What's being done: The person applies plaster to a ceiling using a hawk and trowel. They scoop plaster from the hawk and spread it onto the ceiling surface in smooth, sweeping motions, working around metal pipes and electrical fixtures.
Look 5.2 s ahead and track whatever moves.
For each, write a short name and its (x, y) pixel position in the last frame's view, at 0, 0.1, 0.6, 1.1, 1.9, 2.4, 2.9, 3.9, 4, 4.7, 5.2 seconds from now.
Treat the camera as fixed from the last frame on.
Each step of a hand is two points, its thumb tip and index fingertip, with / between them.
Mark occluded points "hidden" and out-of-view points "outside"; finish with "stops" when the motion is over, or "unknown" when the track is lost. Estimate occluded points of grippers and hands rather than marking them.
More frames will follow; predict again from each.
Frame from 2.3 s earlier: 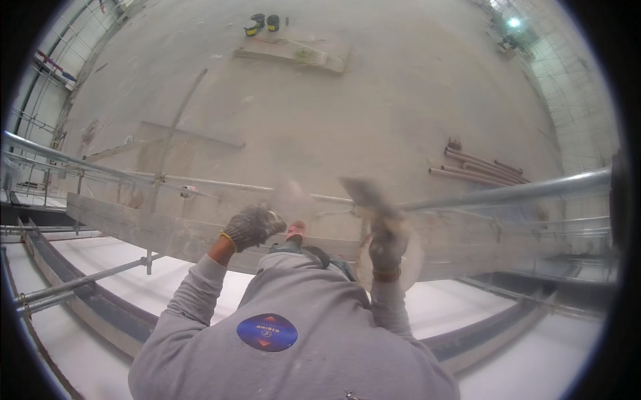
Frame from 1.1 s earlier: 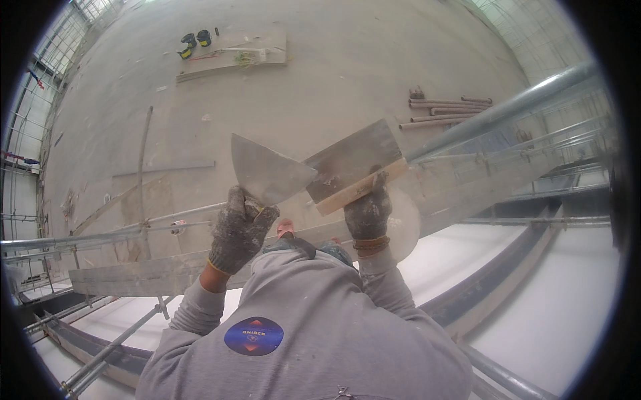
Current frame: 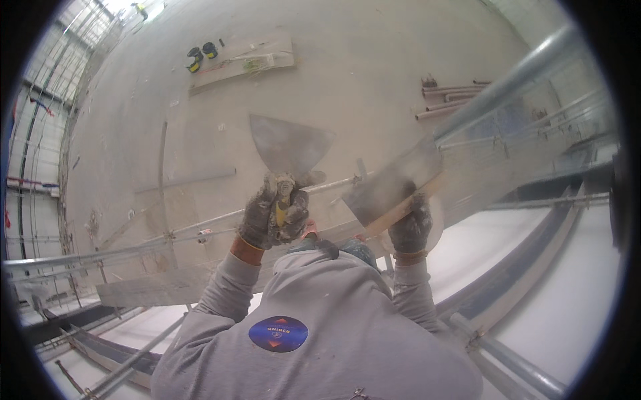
triangular putty knife with yellow handle: (287, 156) (300, 160) (319, 163) (318, 161) (300, 165) (307, 190) (384, 187) (285, 176) (281, 177) (325, 229) (346, 218)
wide rectangular scraper with wooden grip: (393, 188) (395, 196) (357, 223) (361, 221) (341, 216) (379, 134) (366, 153) (384, 196) (377, 194) (395, 238) (385, 234)
left hand: (265, 171)/(302, 189) (281, 175)/(318, 190) (315, 207)/(322, 199) (322, 225)/(324, 209) (294, 210)/(310, 207) (297, 215)/(309, 236) (371, 226)/(368, 191) (292, 203)/(283, 182) (285, 204)/(275, 183) (315, 241)/(313, 215) (339, 221)/(335, 223)
right hand: (406, 201)/(406, 188) (394, 222)/(397, 202) (362, 253)/(352, 226) (361, 247)/(356, 216) (338, 236)/(323, 210) (381, 147)/(384, 130) (374, 167)/(350, 176) (388, 188)/(381, 180) (385, 187)/(380, 182) (405, 240)/(402, 237) (382, 242)/(387, 233)

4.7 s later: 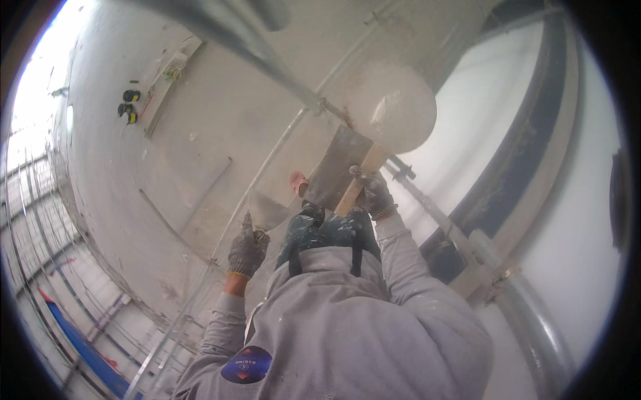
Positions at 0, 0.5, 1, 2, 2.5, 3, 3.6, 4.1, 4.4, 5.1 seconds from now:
triangular putty knife with yellow handle: (265, 215) (281, 186) (276, 182) (299, 195) (299, 189) (299, 187) (304, 184) (338, 162) (352, 124) (366, 182)
wide rectangular scraper with wooden grip: (346, 172) (337, 168) (308, 176) (383, 137) (381, 136) (375, 136) (366, 134) (384, 134) (390, 137) (368, 230)
left hand: (263, 233)/(246, 211) (272, 199)/(272, 201) (279, 202)/(272, 188) (305, 206)/(300, 207) (305, 201)/(301, 202) (305, 199)/(300, 199) (309, 198)/(306, 197) (327, 171)/(327, 175) (339, 135)/(340, 143) (336, 229)/(353, 217)
right hand: (358, 168)/(354, 165) (341, 179)/(339, 166) (309, 186)/(311, 179) (376, 141)/(380, 131) (373, 139)/(377, 129) (368, 136)/(371, 130) (365, 133)/(369, 133) (385, 143)/(385, 142) (392, 151)/(393, 137) (415, 247)/(413, 230)

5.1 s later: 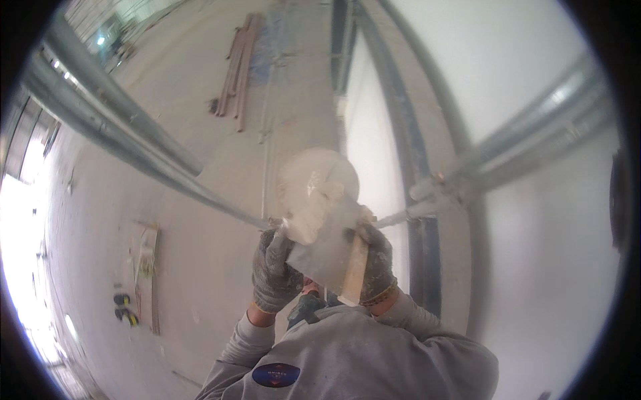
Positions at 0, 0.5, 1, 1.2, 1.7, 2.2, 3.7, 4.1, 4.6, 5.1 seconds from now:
triangular putty knife with yellow handle: (292, 212) (338, 265) (480, 272) (493, 261) (484, 304) (485, 332) outside outside outside outside
wide rectangular scraper with wooden grip: (330, 248) (449, 278) (467, 299) (486, 320) (491, 346) (477, 397) outside outside outside outside
left hand: (303, 255)/(300, 234) (309, 281)/(315, 276) (459, 281)/(456, 277) (468, 285)/(478, 277) (467, 315)/(483, 306) (460, 337)/(462, 335) outside outside outside outside
right hand: (367, 231)/(359, 225) (435, 310)/(441, 291) (459, 316)/(467, 303) (487, 334)/(489, 329) (492, 359)/(493, 354) outside outside outside outside outside

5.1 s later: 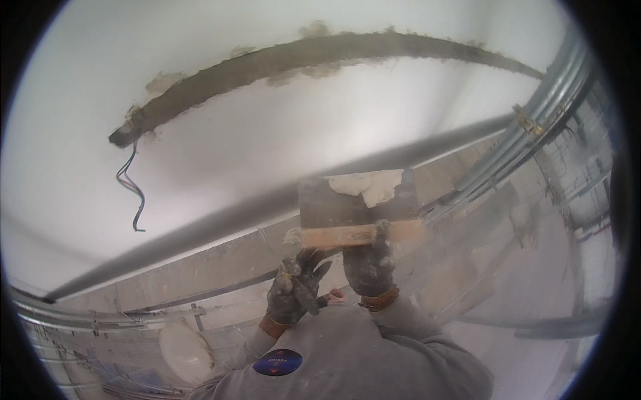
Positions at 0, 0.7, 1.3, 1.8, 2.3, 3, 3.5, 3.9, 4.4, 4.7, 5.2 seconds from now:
triangular putty knife with yellow handle: (293, 255) (231, 234) (304, 234) (324, 187) (360, 182) (353, 196) (366, 188) (376, 187) (374, 161) (344, 218) (350, 213)
wide rectangular scraper with wooden grip: (359, 208) (284, 220) (229, 208) (287, 201) (351, 245) (309, 233) (356, 247) (356, 251) (304, 248) (320, 242) (366, 253)
left hand: (288, 272)/(301, 262) (265, 256)/(267, 242) (208, 228)/(181, 217) (295, 234)/(280, 222) (332, 263)/(329, 257) (330, 254)/(316, 256) (340, 259)/(336, 253) (330, 253)/(315, 246) (315, 274)/(292, 272) (333, 267)/(325, 261) (325, 271)/(328, 265)
right hand: (350, 245)/(362, 227) (268, 272)/(275, 251) (327, 276)/(314, 268) (372, 223)/(360, 219) (383, 216)/(371, 197) (400, 210)/(380, 216) (387, 214)/(374, 202) (392, 189)/(385, 183) (402, 178)/(387, 184) (391, 224)/(373, 231) (374, 226)/(363, 211)

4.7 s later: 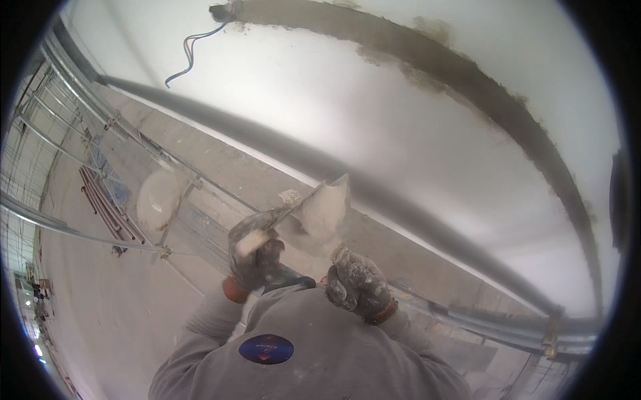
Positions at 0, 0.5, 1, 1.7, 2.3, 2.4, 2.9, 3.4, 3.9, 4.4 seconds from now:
triangular putty knife with yellow handle: (320, 222) (335, 225) (334, 251) (331, 262) (355, 207) (360, 193) (338, 196) (339, 216) (344, 218) (377, 221)
wide rectangular scraper with wooden grip: (285, 218) (305, 266) (291, 274) (277, 238) (229, 200) (260, 228) (306, 244) (314, 256) (271, 178) (227, 18)
left hand: (273, 246)/(272, 235) (259, 240)/(270, 240) (262, 238)/(272, 235) (249, 252)/(239, 232) (210, 199)/(208, 189) (219, 196)/(222, 192) (267, 225)/(263, 212) (269, 218)/(280, 220) (222, 175)/(224, 164) (232, 28)/(218, 22)
right hand: (348, 269)/(332, 258) (341, 256)/(345, 235) (364, 250)/(352, 239) (379, 278)/(348, 280) (383, 262)/(364, 248) (372, 249)/(363, 230) (330, 253)/(343, 223) (347, 238)/(354, 215) (349, 244)/(342, 234) (374, 255)/(369, 247)

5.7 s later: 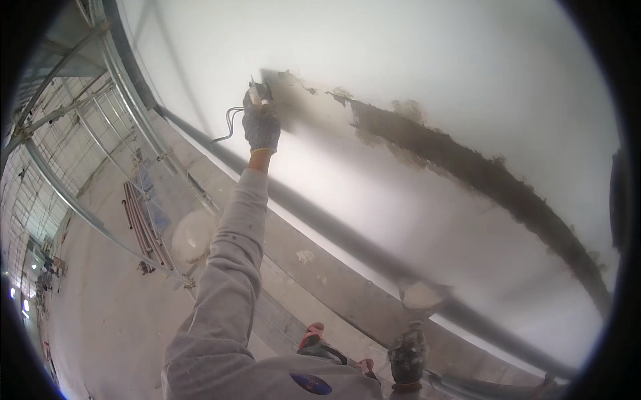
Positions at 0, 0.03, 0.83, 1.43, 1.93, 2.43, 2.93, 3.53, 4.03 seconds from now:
triangular putty knife with yellow handle: (421, 302) (417, 300) (423, 301) (405, 304) (383, 332) (408, 304) (399, 311) (414, 319) (456, 325)
wide rectangular scraper with wooden grip: (261, 97) (261, 97) (355, 233) (321, 302) (352, 346) (327, 293) (255, 103) (367, 111) (426, 230)
left hand: (267, 109)/(252, 96) (270, 106)/(254, 89) (333, 254)/(331, 239) (296, 284)/(303, 282) (323, 321)/(331, 320) (289, 279)/(300, 271) (259, 106)/(253, 100) (382, 129)/(357, 101) (419, 263)/(418, 241)
right hand: (416, 334)/(411, 325) (414, 333)/(409, 325) (420, 344)/(413, 330) (390, 353)/(388, 338) (375, 345)/(384, 328) (410, 330)/(420, 317) (394, 336)/(406, 322) (410, 342)/(420, 328) (443, 360)/(437, 344)

